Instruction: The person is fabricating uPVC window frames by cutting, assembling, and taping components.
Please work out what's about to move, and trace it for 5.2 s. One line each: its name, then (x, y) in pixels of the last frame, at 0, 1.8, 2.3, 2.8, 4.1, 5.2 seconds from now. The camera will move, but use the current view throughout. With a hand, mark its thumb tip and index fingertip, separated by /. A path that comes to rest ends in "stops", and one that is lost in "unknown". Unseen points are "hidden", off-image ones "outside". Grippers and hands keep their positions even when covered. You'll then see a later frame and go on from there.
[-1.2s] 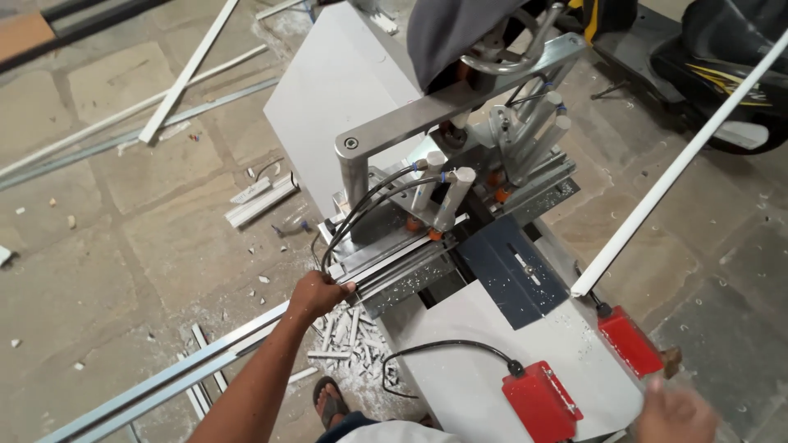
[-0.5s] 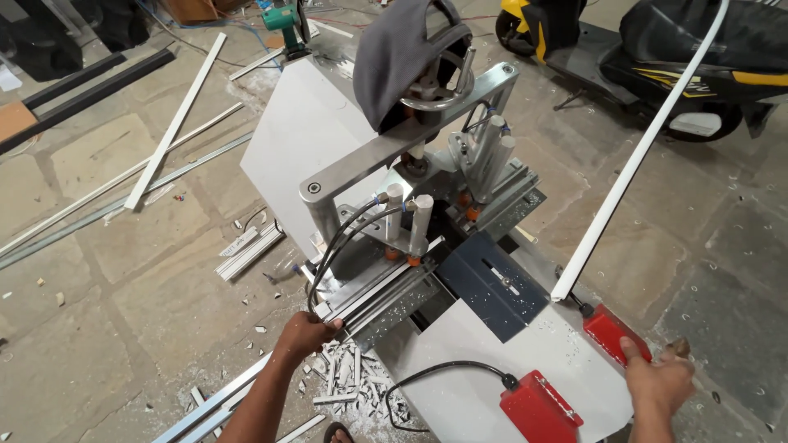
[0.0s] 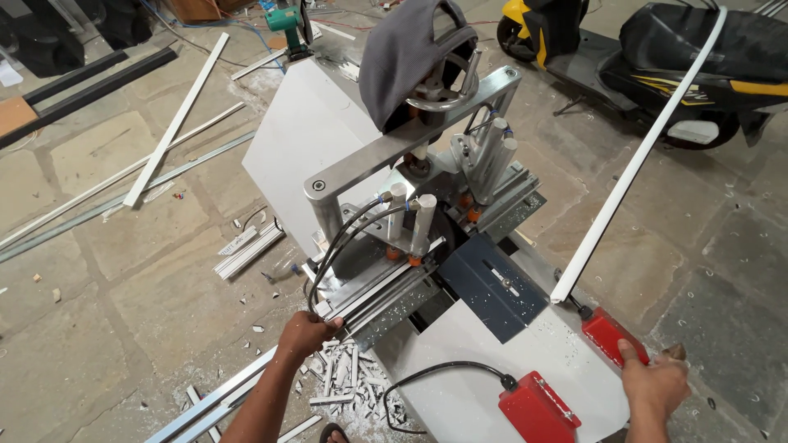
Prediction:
short white uPVC glazing bead: (373, 287) (384, 273) (396, 281) (354, 284) (341, 289) (346, 283)
left hand: (344, 318)/(328, 336) (352, 295)/(332, 313) (367, 307)/(347, 327) (330, 317)/(314, 340) (314, 328)/(305, 335) (323, 319)/(313, 327)

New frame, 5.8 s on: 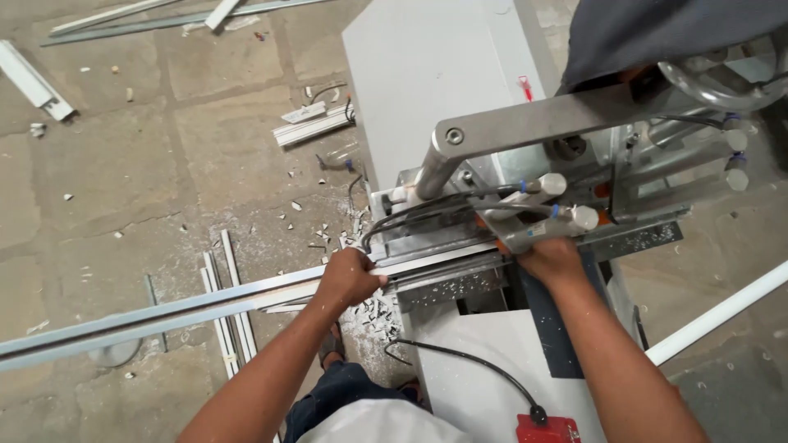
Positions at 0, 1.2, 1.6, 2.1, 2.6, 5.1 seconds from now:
short white uPVC glazing bead: (433, 260) (445, 252) (443, 264) (442, 240) (438, 236) (426, 244)
left hand: (385, 280)/(369, 273) (398, 268)/(367, 279) (398, 276)/(369, 286) (394, 257)/(365, 271) (392, 253)/(362, 264) (383, 255)/(348, 268)
right hand: (504, 239)/(505, 219) outside (681, 442)/outside (681, 432)/outside (662, 429)/outside outside

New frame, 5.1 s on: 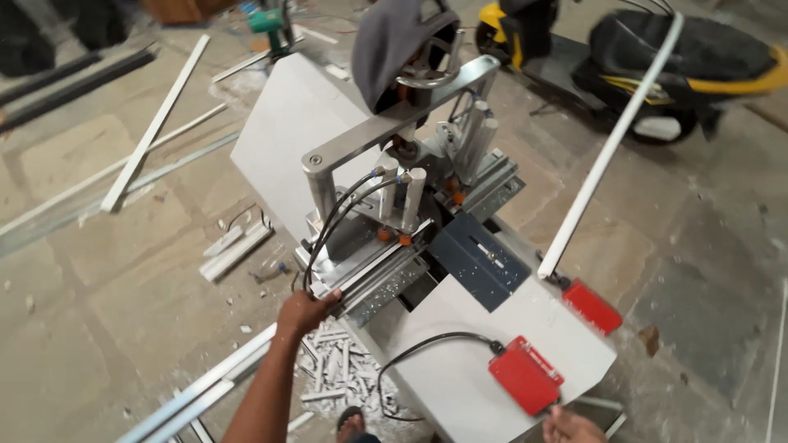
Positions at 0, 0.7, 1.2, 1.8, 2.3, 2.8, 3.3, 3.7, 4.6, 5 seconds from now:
short white uPVC glazing bead: (366, 265) (226, 355) outside (520, 406) outside outside outside outside outside outside
left hand: (338, 291)/(318, 319) (174, 394)/(153, 414) (338, 427)/(351, 415) (435, 360)/(441, 355) (732, 261)/(743, 258) outside outside outside outside outside
right hand: (554, 407)/(547, 421) outside outside outside outside outside outside outside outside outside

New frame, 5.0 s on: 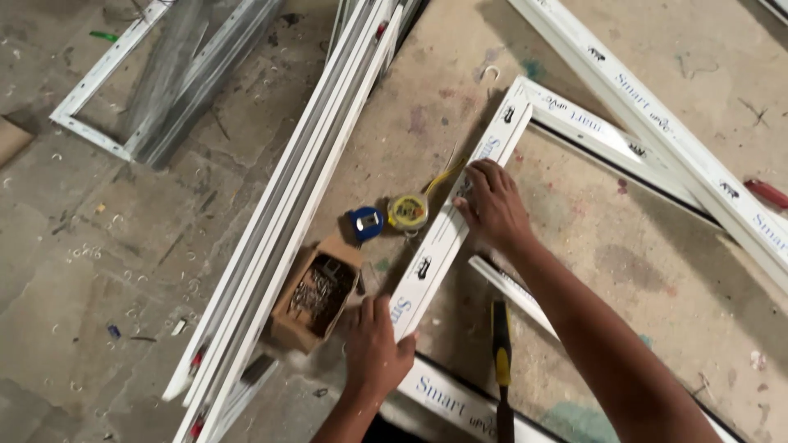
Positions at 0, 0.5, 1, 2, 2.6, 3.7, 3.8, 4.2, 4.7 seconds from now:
short white uPVC glazing bead: (465, 228) (474, 219) (463, 240) (441, 238) (437, 249) stops
long white uPVC glazing bead: (517, 295) (517, 295) (517, 295) (517, 295) (517, 295) (517, 295) (517, 295) (517, 295) outside
chisel with yellow and black handle: (502, 369) (502, 369) (502, 369) (502, 369) (539, 348) (468, 226) (466, 274) (590, 335) (645, 312)
right hand: (457, 197)/(471, 167) (502, 104)/(508, 94) (457, 189)/(446, 174) (353, 315)/(355, 301) (533, 383)/(519, 398) (462, 268)/(462, 277) (472, 325)/(475, 328) (653, 432)/(690, 414) outside

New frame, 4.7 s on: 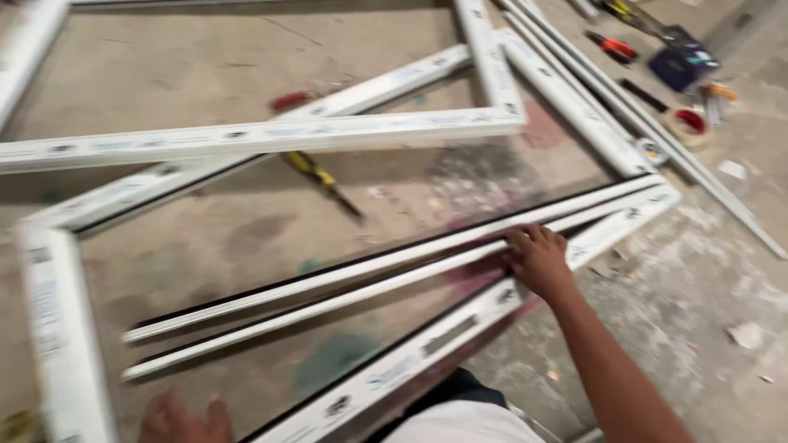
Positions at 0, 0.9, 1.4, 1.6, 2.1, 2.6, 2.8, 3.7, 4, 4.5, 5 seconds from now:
long white uPVC glazing bead: (406, 255) (406, 255) (422, 240) (415, 239) (421, 221) (574, 63) (504, 113) (388, 332) (390, 330) (400, 318) (396, 312)
long white uPVC glazing bead: (400, 281) (460, 269) (432, 287) (432, 285) (398, 269) (434, 218) stops
left hand: (218, 404)/(172, 391) (356, 322)/(340, 315) (370, 316)/(345, 309) (368, 316)/(341, 308) (331, 309)/(311, 296) (571, 268)/(535, 217) (458, 284)/(452, 263) (331, 379)/(318, 368) (327, 376)/(313, 373) (345, 354)/(332, 351) (336, 352)/(325, 342)
right hand: (508, 260)/(508, 236) (528, 250)/(536, 234) (520, 227)/(526, 204) (514, 219)/(516, 203) (546, 223)/(557, 215) (639, 132)/(590, 150) (607, 99)/(606, 65) (500, 281)/(506, 259) (504, 279)/(514, 263) (512, 273)/(523, 253) (512, 269)/(522, 249)

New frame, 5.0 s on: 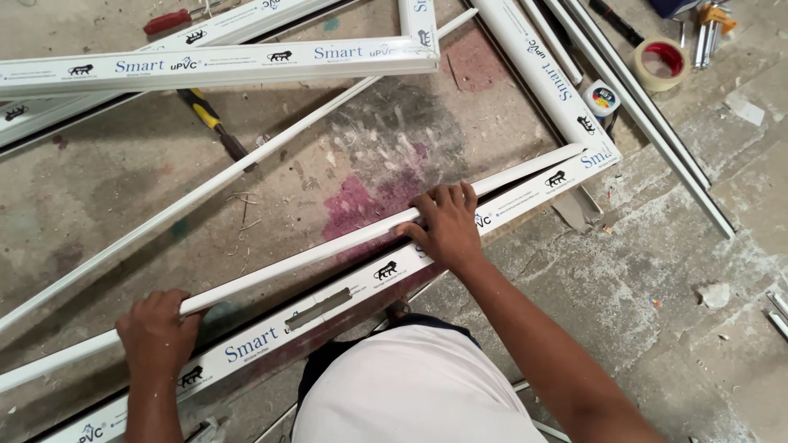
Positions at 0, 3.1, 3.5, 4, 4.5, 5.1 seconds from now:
long white uPVC glazing bead: (295, 262) hidden hidden hidden (420, 215) (367, 204)
right hand: (397, 227)/(416, 202) outside outside outside (551, 143)/(561, 110) (467, 190)/(464, 172)

